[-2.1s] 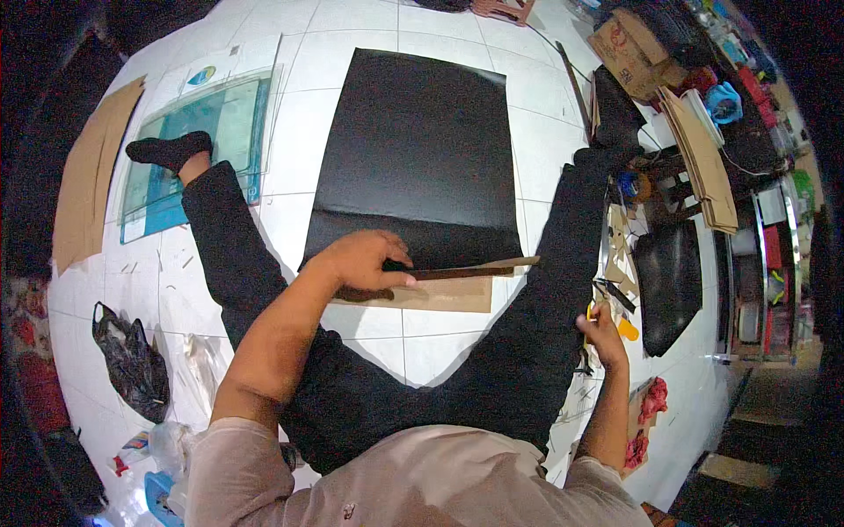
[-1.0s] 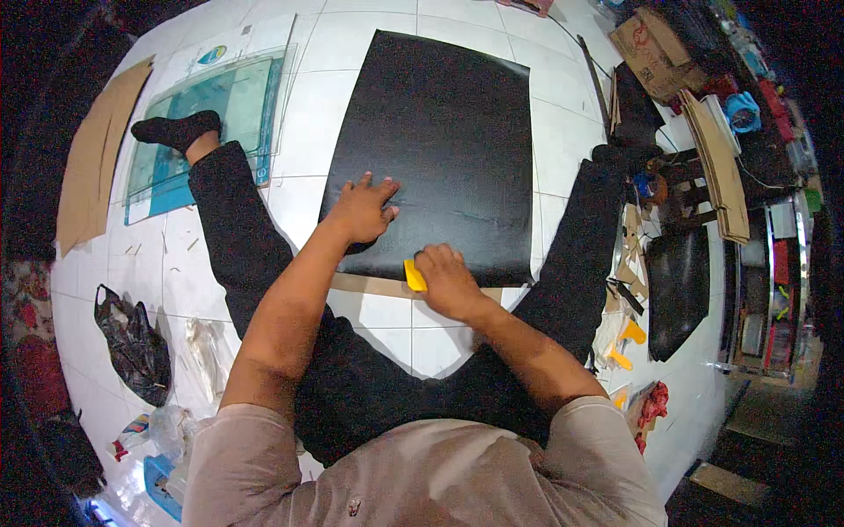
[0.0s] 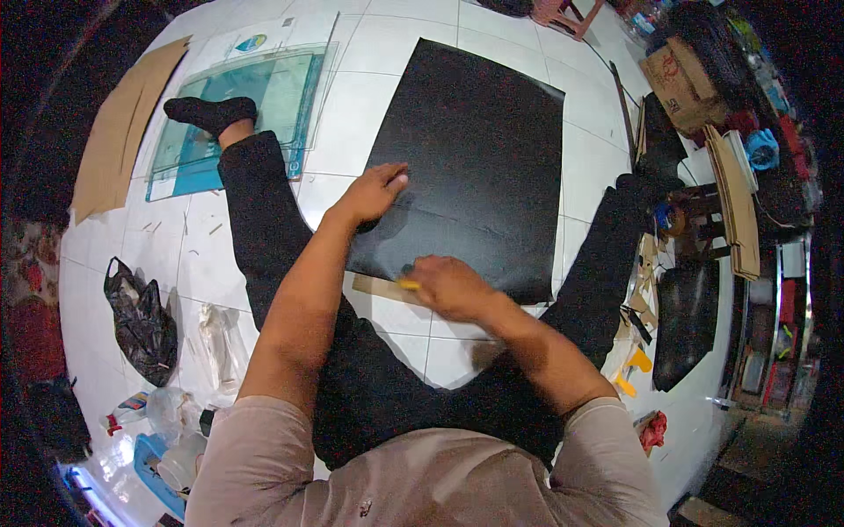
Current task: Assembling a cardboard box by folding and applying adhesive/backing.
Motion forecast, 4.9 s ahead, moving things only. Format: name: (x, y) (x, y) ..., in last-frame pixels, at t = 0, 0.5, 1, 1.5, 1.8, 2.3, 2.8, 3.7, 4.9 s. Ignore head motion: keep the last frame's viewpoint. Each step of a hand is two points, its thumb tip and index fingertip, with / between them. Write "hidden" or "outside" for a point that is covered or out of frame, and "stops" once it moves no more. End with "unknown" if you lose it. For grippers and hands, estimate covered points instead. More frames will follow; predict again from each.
yellow plastic scraper: (410, 283) (365, 287) (358, 245) (373, 183) (344, 266) (473, 194) (471, 255) (538, 227) (465, 275)
left hand: (403, 178)/(402, 165) (378, 143)/(379, 147) (378, 138)/(381, 143) (369, 127)/(380, 129) (375, 132)/(386, 133) (420, 193)/(421, 165) (437, 215)/(418, 161) unknown
right hand: (421, 282)/(414, 270) (380, 290)/(375, 274) (375, 249)/(375, 238) (381, 195)/(383, 188) (357, 266)/(356, 256) (476, 209)/(473, 193) (487, 266)/(477, 245) (545, 242)/(540, 223) (474, 286)/(483, 274)

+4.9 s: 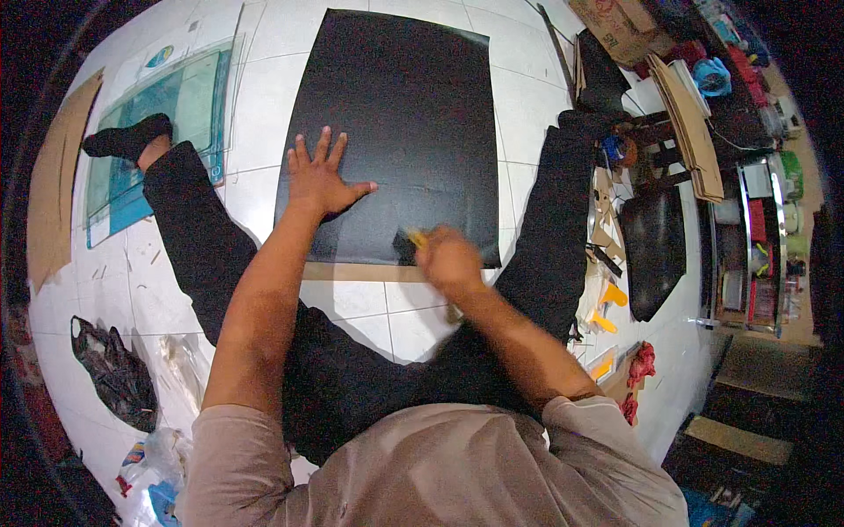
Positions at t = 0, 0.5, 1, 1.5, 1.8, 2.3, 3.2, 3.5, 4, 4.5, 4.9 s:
yellow plastic scraper: (417, 240) (462, 252) (488, 180) (292, 174) (282, 236) (368, 281) (307, 195) (299, 195) (373, 204) (467, 184) (493, 182)
right hand: (428, 250)/(436, 236) (462, 272)/(467, 270) (476, 193)/(480, 192) (299, 191)/(305, 178) (291, 238)/(285, 227) (375, 277)/(357, 265) (325, 201)/(321, 186) (320, 197)/(319, 186) (394, 208)/(386, 186) (472, 201)/(470, 182) (496, 199)/(499, 180)

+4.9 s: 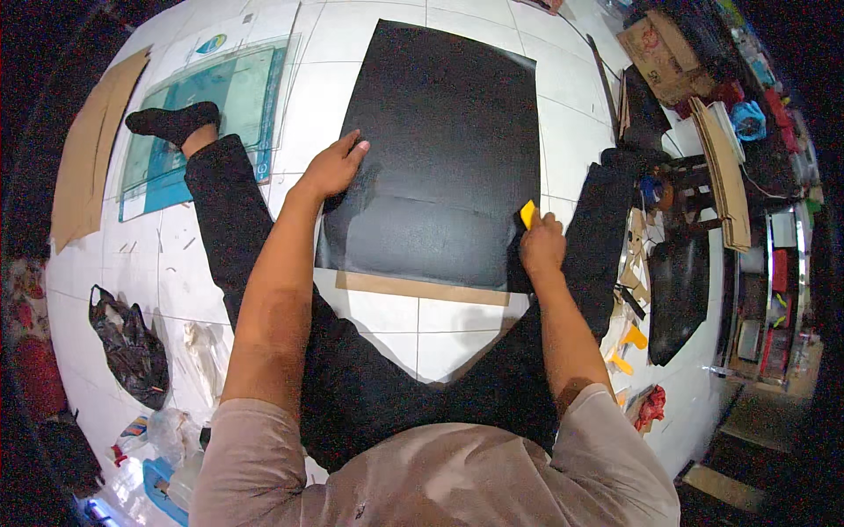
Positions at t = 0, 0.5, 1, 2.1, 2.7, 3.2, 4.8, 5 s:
large cardboard sheet with black covering: (435, 154) (435, 154) (435, 154) (435, 154) (432, 155) (442, 153) (632, 185) (592, 171)
yellow plastic scraper: (529, 215) (391, 290) (391, 176) (533, 302) (470, 345) stops
left hand: (366, 144)/(354, 133) (368, 145)/(355, 135) (365, 139)/(355, 131) (373, 174)/(347, 129) (356, 136)/(337, 133) (325, 98)/(369, 98) (433, 159)/(442, 183) (431, 167)/(451, 166)
right hand: (530, 231)/(534, 213) (411, 301)/(405, 279) (403, 192)/(400, 178) (537, 299)/(534, 292) (522, 227)/(536, 217) (466, 137)/(485, 140) (761, 134)/(761, 141) (733, 103)/(722, 102)

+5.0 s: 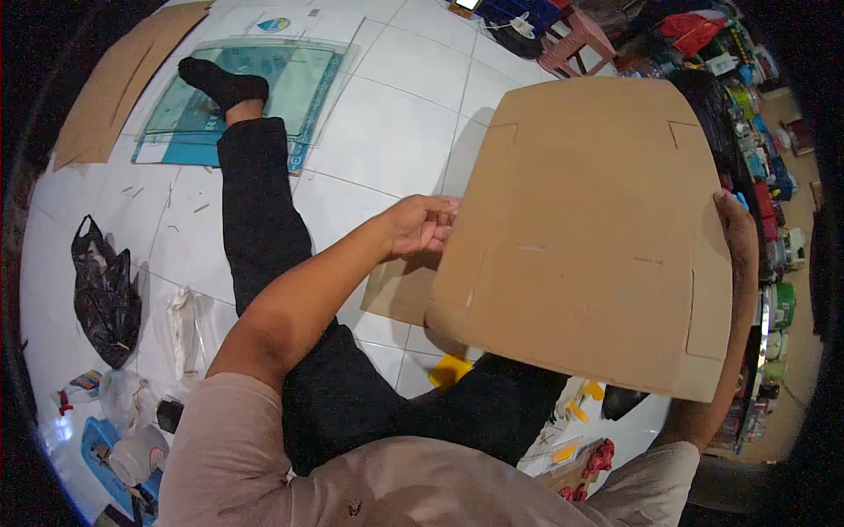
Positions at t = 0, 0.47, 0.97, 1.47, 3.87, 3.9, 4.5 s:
large cardboard sheet with black covering: (587, 235) (491, 139) (444, 141) (444, 145) (469, 194) (475, 197) (452, 182)
small rectangular cardboard piece: (402, 290) (402, 290) (462, 274) (467, 291) (607, 328) stops
grey cloth rag: hidden hidden hidden hidden (613, 408) (614, 400) (387, 220)
left hand: (452, 203)/(466, 207) (365, 119)/(375, 108) (358, 135)/(362, 125) (354, 141)/(365, 144) (331, 202)/(333, 172) (337, 205)/(341, 173) (366, 224)/(378, 187)
right hand: (717, 194)/(707, 192) (664, 143)/(622, 139) (480, 309)/(506, 299) (482, 319)/(529, 301) (629, 415)/(627, 411) (627, 399)/(627, 393) (392, 238)/(393, 219)

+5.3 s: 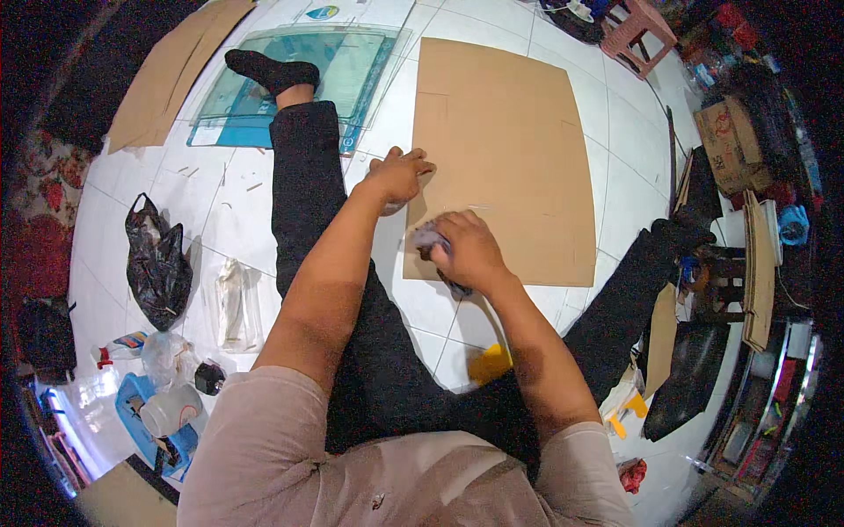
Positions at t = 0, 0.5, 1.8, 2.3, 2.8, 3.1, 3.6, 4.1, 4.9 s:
large cardboard sheet with black covering: (502, 161) (502, 161) (502, 161) (502, 161) (502, 161) (502, 161) (502, 161) (502, 161) (523, 184)
grey cloth rag: (430, 242) (412, 274) (573, 261) (536, 233) (570, 265) (558, 250) (576, 308) (585, 294) (585, 294)
left hand: (415, 187)/(429, 170) (427, 198)/(431, 171) (419, 206)/(425, 165) unknown
right hand: (439, 251)/(436, 232) (425, 278)/(419, 267) (584, 240)/(584, 225) (539, 239)/(536, 228) (578, 241)/(574, 229) (563, 256)/(559, 240) (579, 292)/(575, 283) (599, 277)/(589, 271) (602, 280)/(595, 272)

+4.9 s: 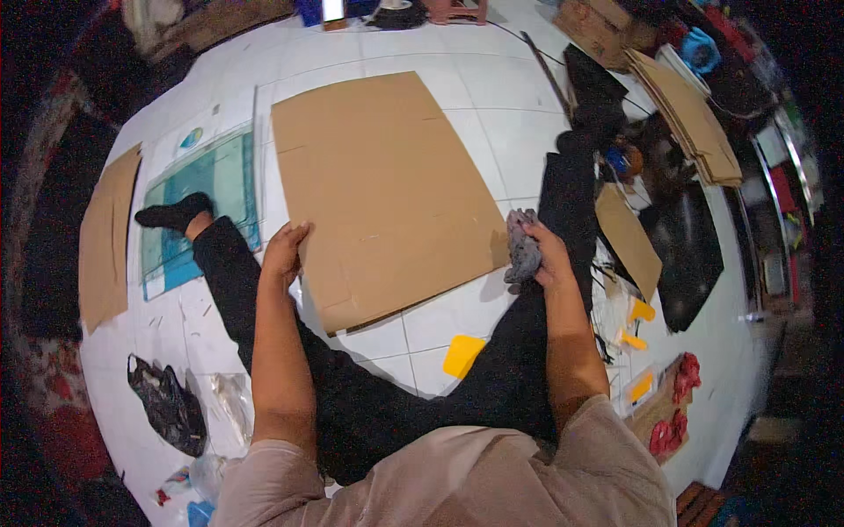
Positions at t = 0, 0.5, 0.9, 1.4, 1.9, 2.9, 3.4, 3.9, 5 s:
large cardboard sheet with black covering: (382, 195) (378, 203) (414, 224) (385, 208) (383, 201) (462, 91) (410, 183) (402, 195) (391, 193)
yellow plastic scraper: (463, 356) (463, 356) (463, 356) (463, 356) (463, 356) (463, 356) (463, 356) (463, 356) (447, 368)
grey cloth rag: (522, 246) (681, 346) (719, 463) hidden hidden hidden hidden hidden hidden
left hand: (303, 222)/(311, 218) (289, 226)/(298, 221) (281, 231)/(287, 223) (302, 234)/(308, 228) (310, 224)/(319, 219) (276, 203)/(313, 204) (297, 206)/(320, 211) (297, 208)/(311, 217) (376, 292)/(393, 255)
right hand: (529, 225)/(521, 221) (697, 341)/(692, 329) (650, 446)/(646, 447) (671, 441)/(664, 456) (508, 314)/(511, 280) (498, 161)/(501, 158) (490, 234)/(469, 226) (468, 258)/(452, 255) (454, 365)/(456, 333)

